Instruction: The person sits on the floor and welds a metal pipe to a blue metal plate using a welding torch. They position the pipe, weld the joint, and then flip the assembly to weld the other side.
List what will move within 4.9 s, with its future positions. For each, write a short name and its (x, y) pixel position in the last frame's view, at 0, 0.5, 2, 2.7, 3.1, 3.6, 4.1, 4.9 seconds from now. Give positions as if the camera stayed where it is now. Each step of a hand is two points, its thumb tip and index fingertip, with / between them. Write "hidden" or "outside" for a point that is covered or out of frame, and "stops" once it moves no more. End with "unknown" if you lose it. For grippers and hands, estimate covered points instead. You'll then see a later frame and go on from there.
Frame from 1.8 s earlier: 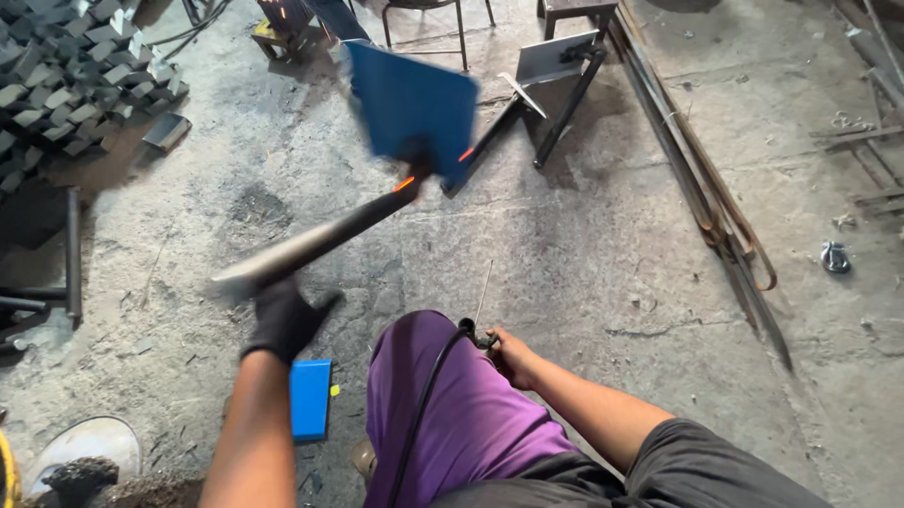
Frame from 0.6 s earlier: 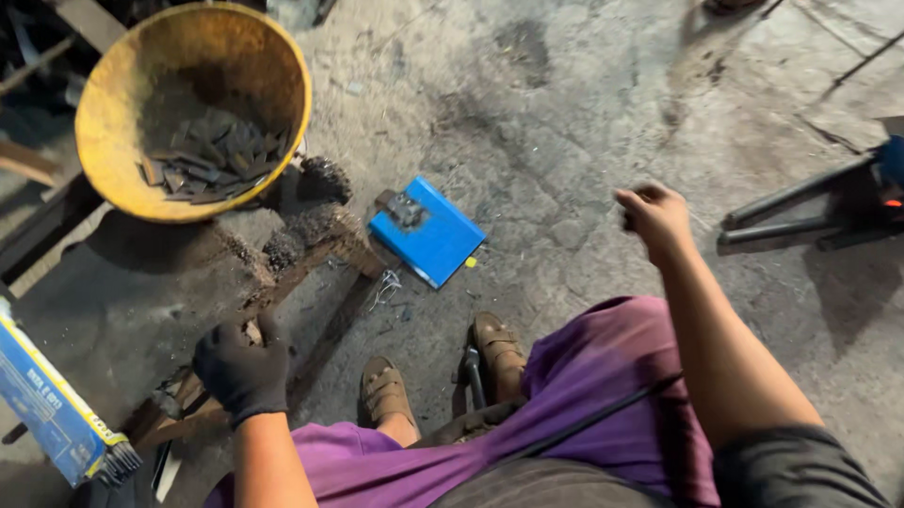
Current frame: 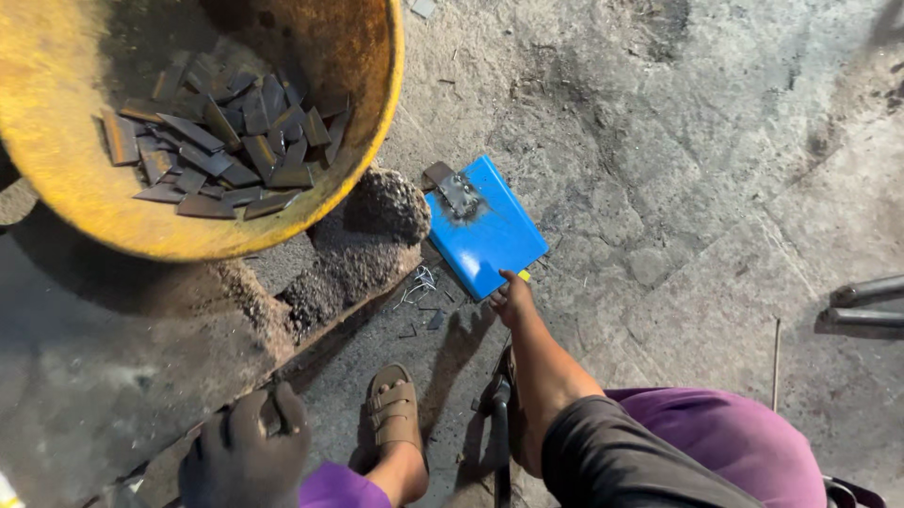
blue metal plate with bracket: (484, 229) (497, 221) (629, 352) outside outside outside outside (66, 492)
left hand: (288, 374)/(269, 387) (291, 368)/(273, 380) (347, 438)/(349, 413) outside outside outside outside (177, 457)/(176, 403)
right hand: (499, 263)/(499, 269) (502, 254)/(502, 260) (712, 363)/(715, 317) outside outside/(250, 480) (454, 437)/(436, 401) (496, 388)/(480, 356) (480, 384)/(466, 353)

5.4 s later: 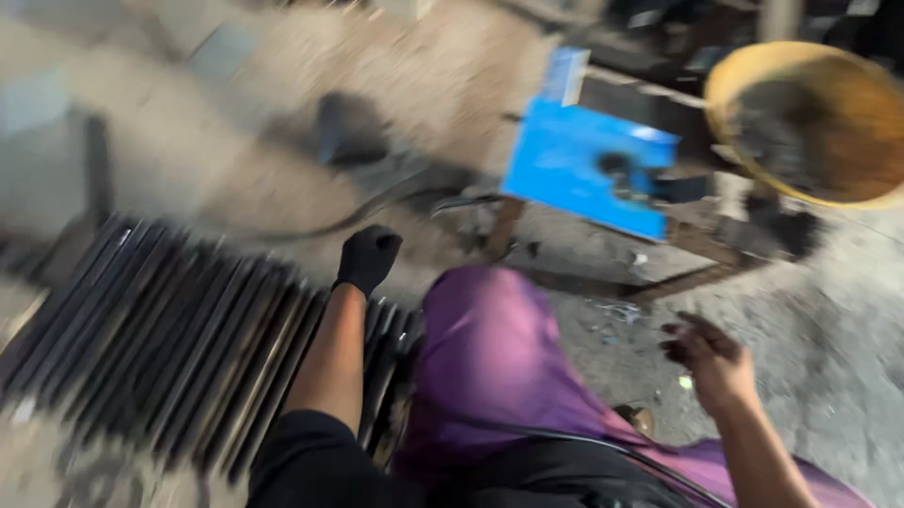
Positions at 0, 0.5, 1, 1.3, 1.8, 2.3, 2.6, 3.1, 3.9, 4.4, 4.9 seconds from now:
dark steel pipe: hidden hidden hidden (395, 382) (360, 282) (387, 348) (388, 382) (388, 382) (388, 382) hidden hidden
gray steel pipe: hidden hidden hidden hidden hidden hidden hidden (310, 354) (335, 348) (317, 206) (422, 96)
left hand: (397, 240)/(397, 239) (323, 395)/(317, 391) (350, 416)/(338, 408) (364, 416)/(352, 400) (375, 293)/(371, 288) (374, 384)/(368, 380) (344, 393)/(339, 394) (283, 391)/(283, 390) (334, 388)/(313, 379) (234, 221)/(250, 218) (437, 132)/(438, 126)
right hand: (685, 331)/(678, 316) (500, 230)/(493, 211) (442, 225)/(433, 210) (453, 218)/(445, 205) (605, 215)/(598, 199) (647, 210)/(642, 199) (511, 197)/(504, 184) (467, 218)/(462, 205) (516, 228)/(511, 212) (617, 241)/(617, 219) (866, 439)/(837, 427)

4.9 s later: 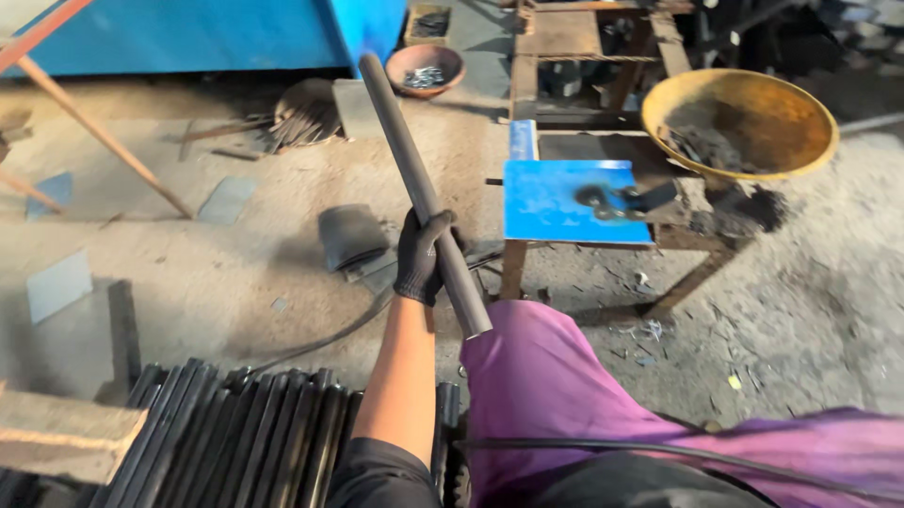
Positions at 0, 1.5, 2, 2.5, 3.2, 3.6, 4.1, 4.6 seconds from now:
gray steel pipe: (425, 198) (519, 204) (547, 212) (537, 213) (516, 190) (497, 171) (517, 172) (519, 178)
welding electrode holder with cable: hidden outside (764, 284) (776, 285) (868, 257) (838, 254) (789, 240) (785, 250)
left hand: (448, 216)/(445, 213) (604, 233)/(569, 196) (631, 233)/(596, 201) (637, 235)/(598, 205) (634, 214)/(593, 181) (585, 193)/(548, 167) (599, 195)/(567, 168) (603, 201)/(564, 172)
right hand: outside/(878, 368) outside (818, 282)/(774, 282) (803, 284)/(760, 280) (847, 268)/(858, 251) (794, 278)/(858, 233) (754, 262)/(800, 220) (750, 273)/(794, 232)

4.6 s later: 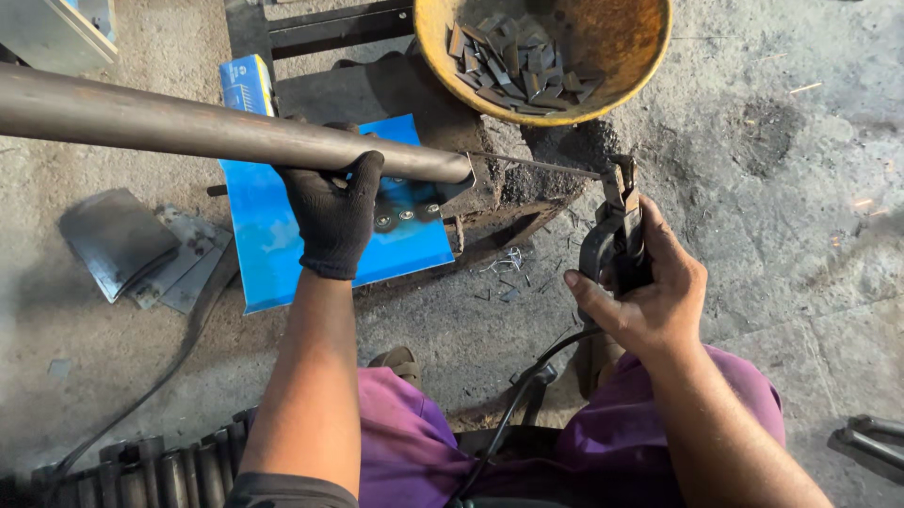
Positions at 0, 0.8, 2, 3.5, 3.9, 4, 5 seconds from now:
welding electrode holder with cable: (617, 233) (622, 231) (623, 231) (611, 245) (596, 252) stops
left hand: (377, 161)/(299, 122) (380, 163)/(301, 128) (386, 166)/(312, 137) (386, 165)/(311, 132) stops
right hand: (574, 275)/(630, 197) (579, 278)/(636, 198) (580, 277)/(636, 198) (568, 291)/(626, 210) (553, 294)/(613, 213) (551, 294)/(608, 214) (547, 288)/(600, 207)

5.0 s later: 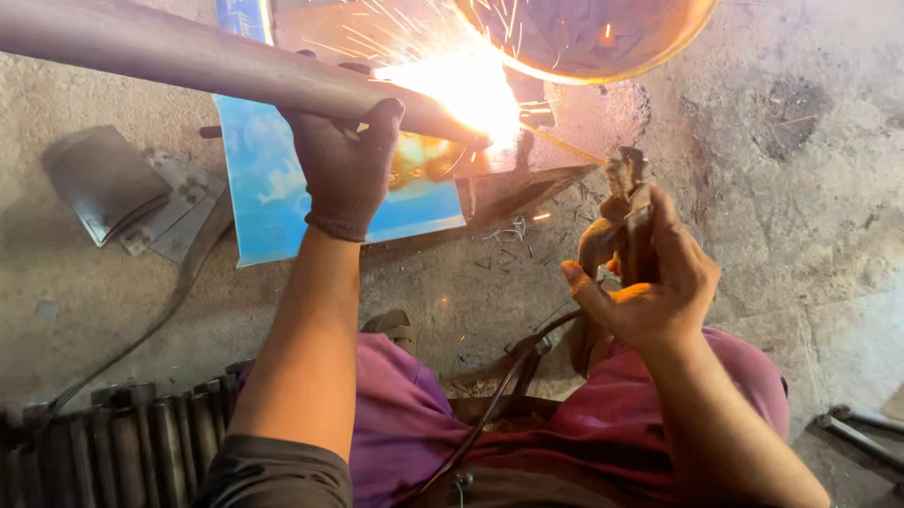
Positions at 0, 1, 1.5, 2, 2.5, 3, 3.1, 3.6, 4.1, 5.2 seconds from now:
gray steel pipe: (247, 72) (250, 66) (247, 67) (254, 65) (258, 67) (262, 40) (255, 38) (282, 36) (290, 38) (294, 37)
welding electrode holder with cable: (626, 222) (635, 219) (627, 218) (628, 219) (694, 196) (607, 251) (587, 270) (522, 288) (520, 273) (560, 269)
left hand: (396, 108)/(325, 64) (397, 104)/(319, 61) (393, 101)/(331, 69) (395, 104)/(314, 57) (398, 108)/(323, 63) (371, 74)/(316, 44) (373, 75)/(311, 42) (388, 72)/(318, 36) (386, 69)/(325, 37) (390, 69)/(319, 28)
right hand: (570, 262)/(641, 179) (576, 261)/(640, 182) (570, 264)/(641, 180) (569, 266)/(633, 183) (646, 226)/(684, 183) (581, 284)/(621, 227) (562, 300)/(602, 239) (499, 312)/(521, 259) (500, 298)/(521, 247) (540, 292)/(559, 241)

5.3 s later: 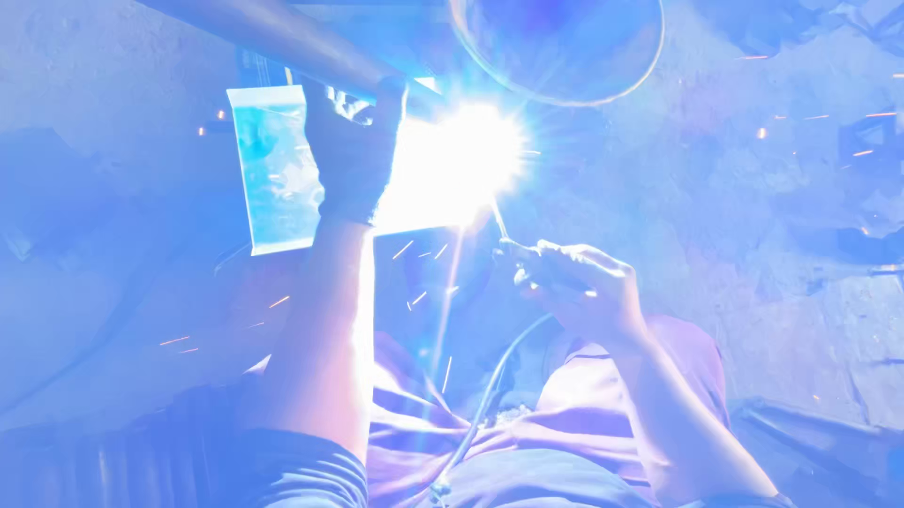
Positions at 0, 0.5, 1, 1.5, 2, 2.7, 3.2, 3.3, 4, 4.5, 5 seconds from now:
blue metal plate with bracket: (349, 168) (349, 168) (250, 58) (482, 25) (502, 52) (488, 65) (490, 70) (490, 70) (482, 66) stops
gray steel pipe: (311, 48) (254, 60) (468, 19) (382, 24) (250, 52) (251, 60) (262, 66) (263, 66) (258, 68) (257, 70) (264, 74)
welding electrode holder with cable: (542, 265) (660, 237) (592, 255) (573, 244) (561, 243) (561, 244) (559, 245) (558, 245) (551, 248) (548, 252) (547, 255)
left hand: (399, 85)/(335, 47) (370, 57)/(289, 56) (473, 78)/(450, 36) (463, 78)/(442, 57) (418, 110)/(383, 90) (412, 102)/(377, 89) (420, 113)/(382, 90) (419, 112)/(379, 87) (413, 114)/(373, 89) (414, 114)/(376, 94) (417, 120)/(371, 93)
right hand: (530, 288)/(544, 244) (699, 223)/(668, 211) (569, 270)/(610, 230) (541, 275)/(581, 230) (526, 274)/(574, 219) (523, 275)/(570, 224) (522, 277)/(568, 225) (521, 277)/(569, 225) (516, 281)/(563, 225) (514, 283)/(559, 230) (512, 285)/(556, 231)

